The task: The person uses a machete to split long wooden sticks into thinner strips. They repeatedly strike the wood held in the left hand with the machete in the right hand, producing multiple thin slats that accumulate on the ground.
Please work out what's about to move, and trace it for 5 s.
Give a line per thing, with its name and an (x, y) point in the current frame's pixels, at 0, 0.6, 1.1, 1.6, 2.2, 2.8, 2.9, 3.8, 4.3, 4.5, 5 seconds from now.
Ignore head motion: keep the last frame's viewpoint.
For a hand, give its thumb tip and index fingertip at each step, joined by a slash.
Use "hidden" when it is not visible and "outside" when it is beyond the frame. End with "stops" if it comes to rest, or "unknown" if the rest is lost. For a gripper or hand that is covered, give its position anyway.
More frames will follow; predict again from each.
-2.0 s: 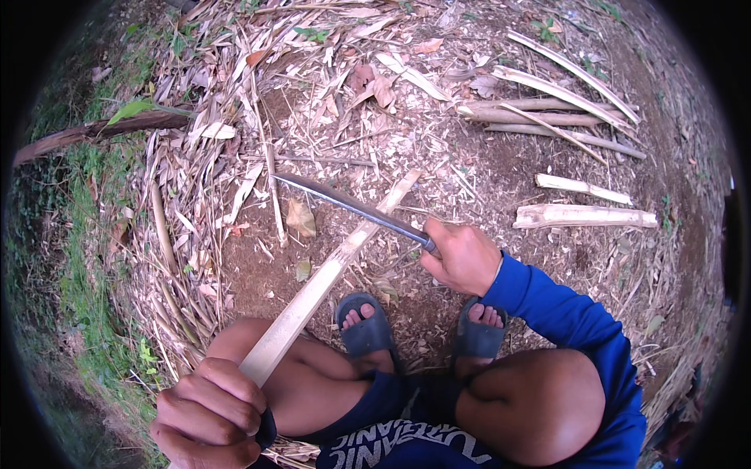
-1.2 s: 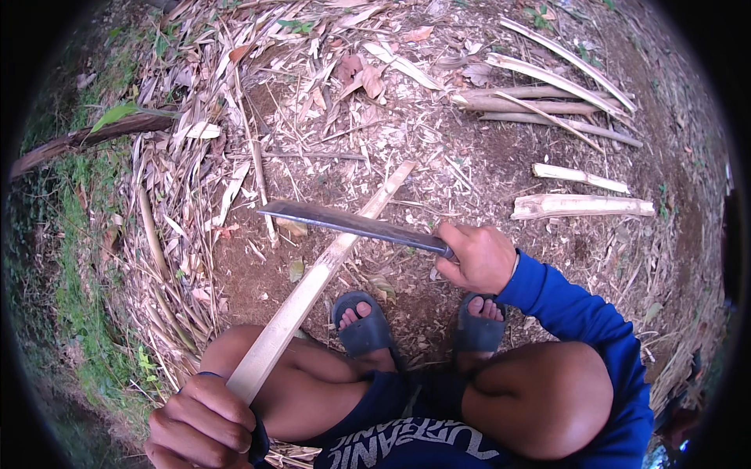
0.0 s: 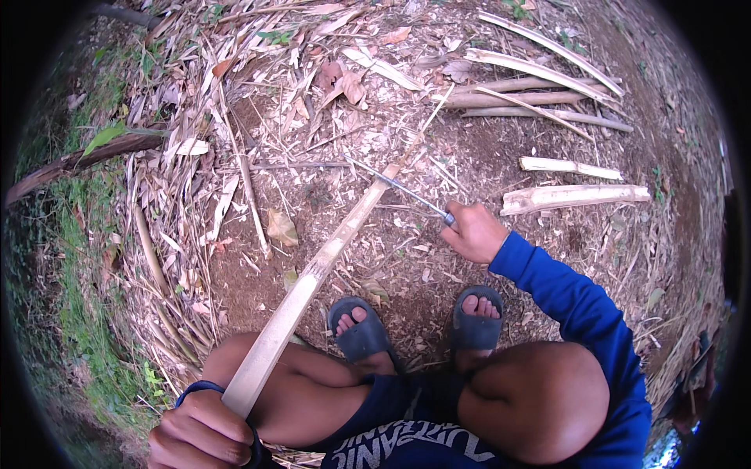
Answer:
machete: (407, 191) (410, 178) (333, 228) (286, 243) (295, 244) (263, 267) (284, 226) (342, 179) (383, 172) (404, 176) (414, 188)
long flat bamboo strip: (296, 300) (235, 283) (232, 283) (194, 292) (259, 326) (233, 319) (235, 313) (251, 310) (229, 302) (217, 283) (196, 260)
left hand: outside (83, 401)/(124, 406) (78, 385)/(121, 396) (85, 430)/(67, 342) outside/(147, 463) outside/(120, 434) outside/(121, 434) outside/(124, 441) (115, 450)/(103, 410) (94, 414)/(90, 377) (74, 358)/(81, 323)
right hand: (445, 238)/(450, 225) (447, 217)/(455, 214) (403, 262)/(413, 246) (378, 297)/(385, 273) (390, 297)/(392, 274) (370, 292)/(372, 263) (371, 281)/(374, 251) (404, 224)/(409, 208) (424, 212)/(431, 203) (439, 213)/(447, 206) (454, 226)/(463, 218)

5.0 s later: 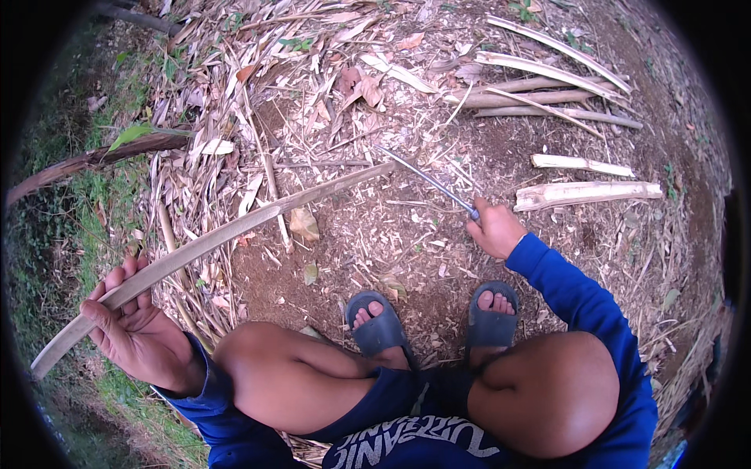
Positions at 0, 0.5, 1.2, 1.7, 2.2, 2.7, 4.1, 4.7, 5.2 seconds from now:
machete: (434, 184) (293, 235) (313, 216) (306, 220) (305, 219) (347, 190) (453, 186) (453, 174) (450, 178)
long flat bamboo strip: (223, 234) (229, 261) (249, 279) (270, 291) (275, 292) (283, 281) (260, 246) (185, 149) (138, 125)
left hand: (89, 316)/(101, 283) (96, 362)/(94, 310) (119, 396)/(126, 366) (148, 427)/(137, 389) (150, 428)/(138, 392) (151, 417)/(137, 387) (115, 358)/(106, 306) (266, 147)/(257, 134) (179, 133)/(191, 118)
right hand: (472, 222)/(481, 214) (389, 282)/(403, 258) (402, 269)/(411, 248) (401, 271)/(409, 243) (405, 256)/(409, 231) (420, 233)/(425, 216) (478, 222)/(487, 218) (474, 212)/(482, 219) (471, 212)/(479, 223)

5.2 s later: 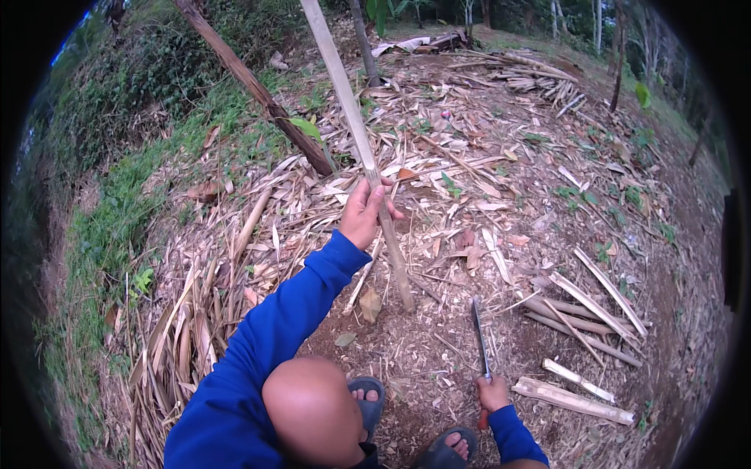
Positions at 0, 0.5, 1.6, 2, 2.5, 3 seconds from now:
machete: (482, 346) (452, 268) (474, 284) (613, 263) (456, 314) (471, 314)
long flat bamboo strip: (365, 152) (481, 229) (514, 273) (491, 315) (510, 314) (517, 318)
left hand: (383, 188)/(392, 186) (438, 276)/(444, 274) (438, 332)/(442, 313) (397, 353)/(404, 338) (419, 360)/(427, 343) (416, 363)/(426, 347)
right hand: (481, 376)/(481, 388) (480, 332)/(500, 321) (495, 333)/(524, 332) (605, 308)/(602, 327) (479, 354)/(505, 356) (498, 356)/(529, 350)

